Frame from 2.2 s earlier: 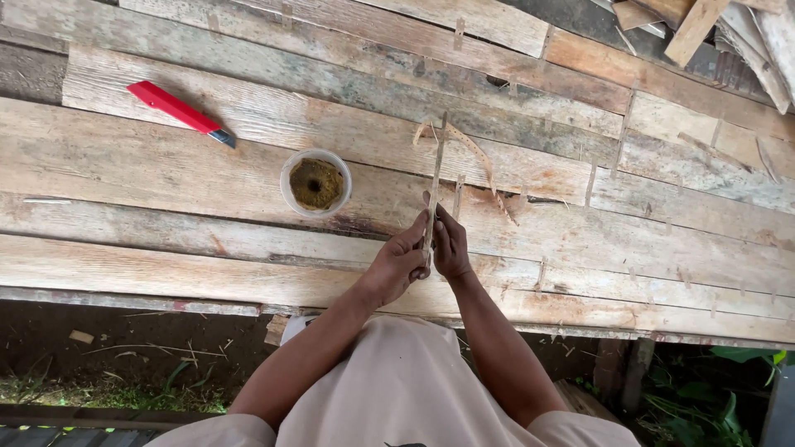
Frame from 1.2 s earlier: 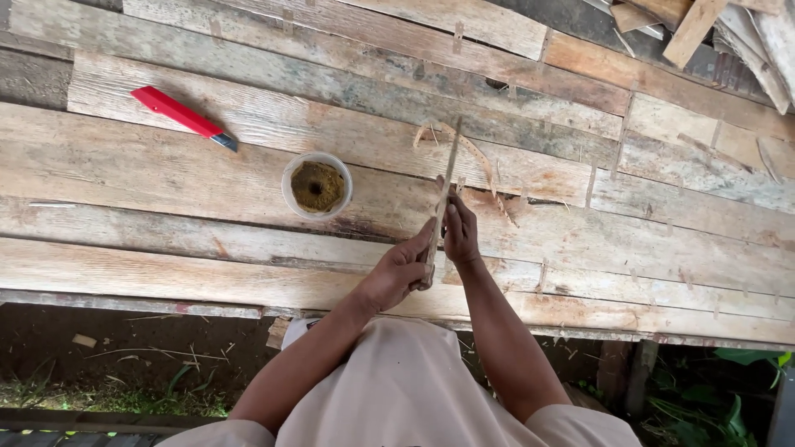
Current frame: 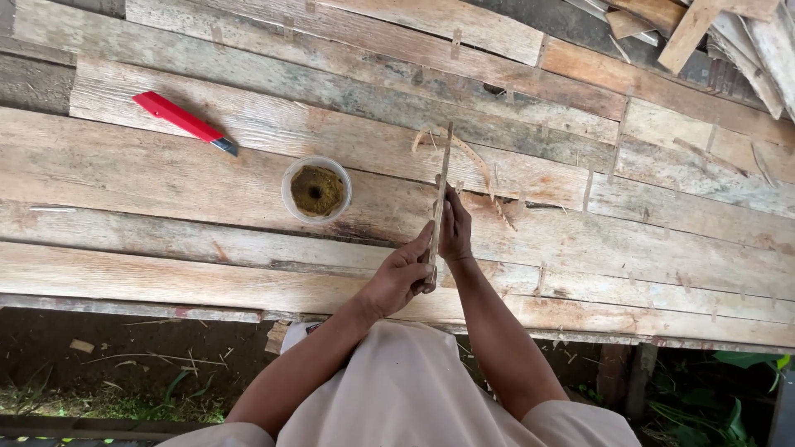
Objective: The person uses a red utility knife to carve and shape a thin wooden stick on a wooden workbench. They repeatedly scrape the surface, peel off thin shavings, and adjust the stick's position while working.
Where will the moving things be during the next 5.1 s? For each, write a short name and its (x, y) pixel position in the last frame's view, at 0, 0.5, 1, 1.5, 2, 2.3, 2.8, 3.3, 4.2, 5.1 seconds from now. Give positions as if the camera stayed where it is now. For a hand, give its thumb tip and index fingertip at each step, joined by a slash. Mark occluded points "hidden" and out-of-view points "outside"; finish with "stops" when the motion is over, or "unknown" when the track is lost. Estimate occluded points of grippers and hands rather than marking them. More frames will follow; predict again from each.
thin wooden stick: (441, 204) (424, 200) (401, 172) (362, 243) (367, 241) stops
small red utility knife with black slider: hidden (472, 204) (484, 249) stops
left hand: (430, 270)/(435, 222) (425, 263)/(420, 219) (433, 264)/(412, 220) (368, 270)/(372, 257) (364, 245)/(373, 240) (365, 240)/(367, 240) (369, 235)/(365, 239) (365, 244)/(372, 243) (377, 271)/(375, 241) (396, 284)/(391, 245)
right hand: (450, 198)/(440, 172) (465, 201)/(472, 190) (436, 246)/(431, 239) (426, 247)/(424, 244) (442, 246)/(438, 242) (442, 256)/(442, 247) (437, 247)/(442, 246) (439, 249)/(441, 249) (438, 255)/(437, 255) (444, 273)/(441, 257)

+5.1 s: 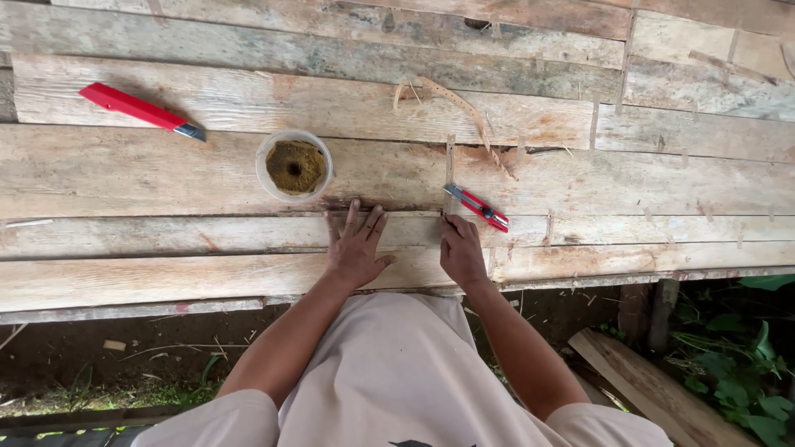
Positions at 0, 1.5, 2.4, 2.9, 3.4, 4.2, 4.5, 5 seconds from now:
thin wooden stick: (365, 211) (387, 210) (371, 205) (369, 209) (369, 209) (368, 208) (367, 208) (357, 208)
left hand: (395, 254)/(385, 214) (423, 257)/(403, 213) (400, 245)/(370, 206) (393, 237)/(370, 207) (390, 241)/(377, 211) (397, 229)/(386, 215) (389, 229)/(354, 203) (366, 232)/(342, 206)
right hand: (445, 235)/(440, 219) (436, 235)/(426, 217) (432, 235)/(422, 216) (435, 217)/(426, 212) (427, 218)/(428, 210) (427, 216)/(430, 211) (426, 217)/(429, 215) (427, 217)/(424, 215)

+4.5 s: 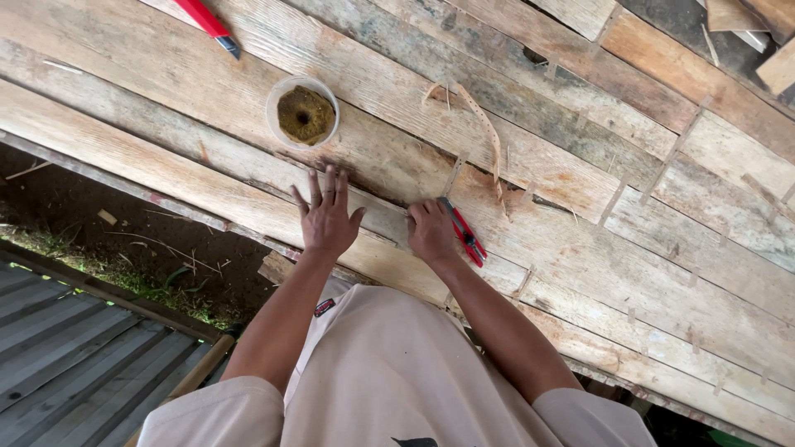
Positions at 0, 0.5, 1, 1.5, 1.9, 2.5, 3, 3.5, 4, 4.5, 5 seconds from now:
thin wooden stick: (355, 184) (347, 180) (349, 182) (359, 191) (370, 198) (367, 208) (344, 207) (345, 203) (340, 196) stops
small red utility knife with black slider: (465, 232) (465, 232) (465, 232) (465, 232) (465, 232) (465, 232) (451, 211) (417, 216) (401, 204) (402, 205) (406, 208)
left hand: (366, 212)/(344, 174) (345, 206)/(333, 173) (347, 203)/(342, 173) (361, 203)/(361, 192) (371, 205)/(370, 194) (363, 213)/(359, 210) (387, 233)/(384, 198) (381, 230)/(376, 194) (374, 232)/(377, 194) stops
right hand: (408, 219)/(411, 218) (408, 218)/(407, 215) (404, 215)/(407, 211) (407, 216)/(407, 215) (408, 221)/(410, 215) (416, 226)/(410, 222) (447, 213)/(449, 202) (405, 223)/(411, 203) (399, 207)/(402, 206) (403, 209)/(407, 208) (406, 212)/(412, 210)

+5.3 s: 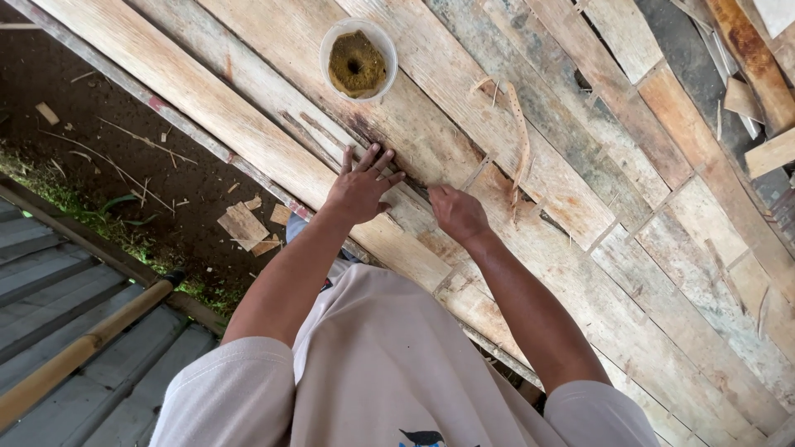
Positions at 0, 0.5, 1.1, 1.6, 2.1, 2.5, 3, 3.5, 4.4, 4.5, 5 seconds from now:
small red utility knife with black slider: (430, 194) (434, 195) (452, 207) (435, 199) (439, 201) (450, 209) hidden hidden (506, 220) (496, 260) (498, 254)
left hand: (390, 208)/(404, 174) (390, 209)/(403, 176) (390, 208)/(404, 175) (389, 209)/(404, 174) (390, 208)/(404, 175) (415, 187)/(408, 181) (419, 185)/(420, 178) (404, 175)/(405, 168) (358, 151)/(363, 142) (354, 156)/(365, 145) (353, 163)/(352, 159)
right hand: (431, 199)/(434, 198) (435, 200)/(438, 200) (431, 199)/(430, 195) (433, 203)/(436, 201) (438, 207)/(441, 206) (445, 209)/(446, 201) (429, 202)/(434, 200) (428, 197)/(433, 196) (491, 227)/(505, 213) (482, 232)/(493, 219) (425, 217)/(430, 213)

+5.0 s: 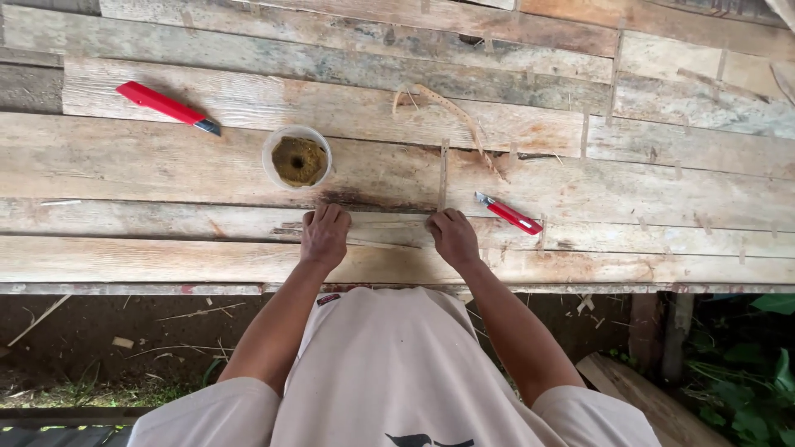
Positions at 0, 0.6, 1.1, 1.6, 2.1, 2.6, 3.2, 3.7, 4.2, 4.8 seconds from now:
thin wooden stick: (365, 223) (372, 210) (372, 209) (374, 211) (375, 208) (374, 205) (371, 205) (369, 206) (367, 207) (362, 209)
left hand: (347, 228)/(344, 226) (351, 210)/(351, 211) (344, 211)/(349, 209) (352, 216)/(349, 213) (402, 248)/(395, 215) (398, 243)/(394, 211) (362, 242)/(350, 204) (359, 245)/(347, 202) (362, 243)/(350, 198) (355, 243)/(347, 200)
right hand: (430, 228)/(430, 222) (439, 208)/(436, 207) (436, 213)/(432, 209) (435, 215)/(430, 213) (419, 241)/(416, 215) (416, 234)/(411, 210) (415, 237)/(412, 212) (416, 238)/(411, 212) (414, 239)/(413, 210) (422, 245)/(414, 213)

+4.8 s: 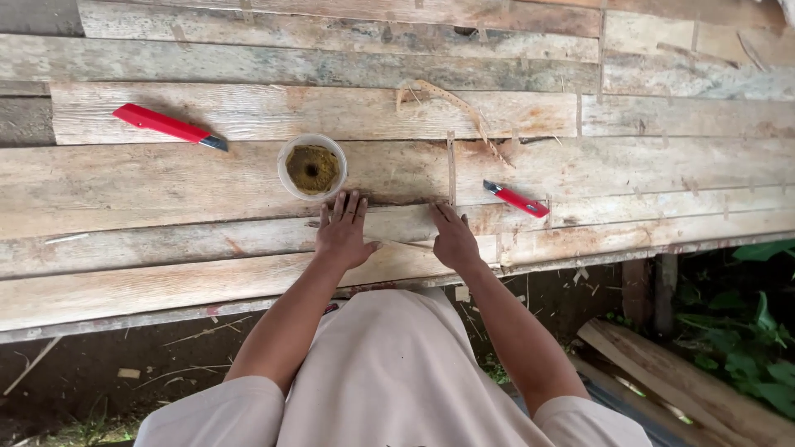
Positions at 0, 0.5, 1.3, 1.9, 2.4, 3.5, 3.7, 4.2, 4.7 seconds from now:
narrow wood sliver: (383, 241) (383, 241) (383, 241) (373, 242) (290, 232) (250, 213) stops
small piece of brown tape: hidden hidden hidden hidden hidden hidden hidden (352, 91) (321, 192)
left hand: (378, 243)/(364, 201) (379, 244)/(365, 198) (376, 242)/(367, 202) (352, 254)/(356, 230) (273, 229)/(270, 229) (132, 47)/(132, 36) (203, 56)/(205, 49) (283, 112)/(285, 84) (315, 188)/(313, 187)
right hand: (441, 237)/(430, 206) (443, 233)/(437, 204) (464, 232)/(450, 204) (419, 254)/(418, 247) (342, 235)/(342, 232) (234, 42)/(242, 27) (363, 64)/(383, 66) (364, 93)/(367, 76) (322, 197)/(330, 199)

